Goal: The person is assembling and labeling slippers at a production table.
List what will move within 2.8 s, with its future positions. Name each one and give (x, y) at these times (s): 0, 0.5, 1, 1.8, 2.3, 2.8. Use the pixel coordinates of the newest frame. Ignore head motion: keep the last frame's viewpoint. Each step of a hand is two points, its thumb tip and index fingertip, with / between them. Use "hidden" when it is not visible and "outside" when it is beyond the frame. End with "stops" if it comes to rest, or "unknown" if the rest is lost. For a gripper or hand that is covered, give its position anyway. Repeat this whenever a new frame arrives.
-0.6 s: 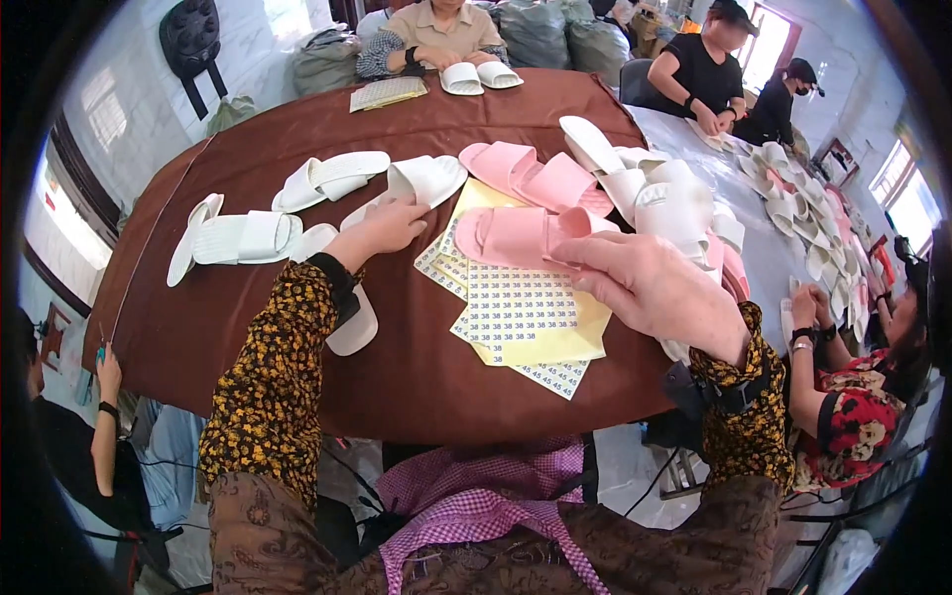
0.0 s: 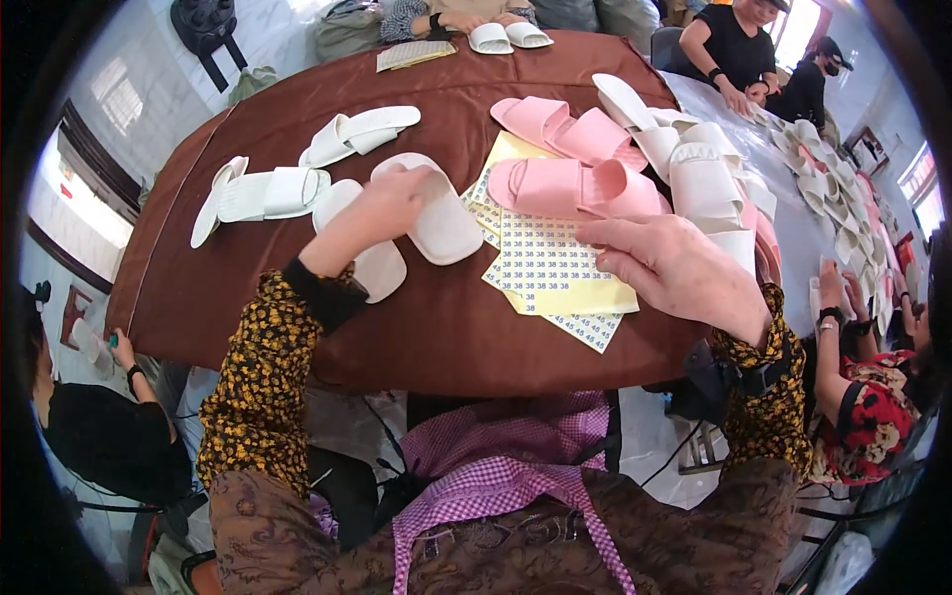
white slide slipper: (431, 208) (403, 194) (432, 192) stops
left hand: (415, 196)/(426, 180) (355, 200)/(365, 191) (373, 207)/(402, 184) (474, 328)/(506, 302) (476, 334)/(507, 303) (482, 336)/(509, 305)
right hand: (609, 261)/(588, 232) (618, 269)/(602, 242) (597, 277)/(586, 266) (559, 304)/(544, 290) stops

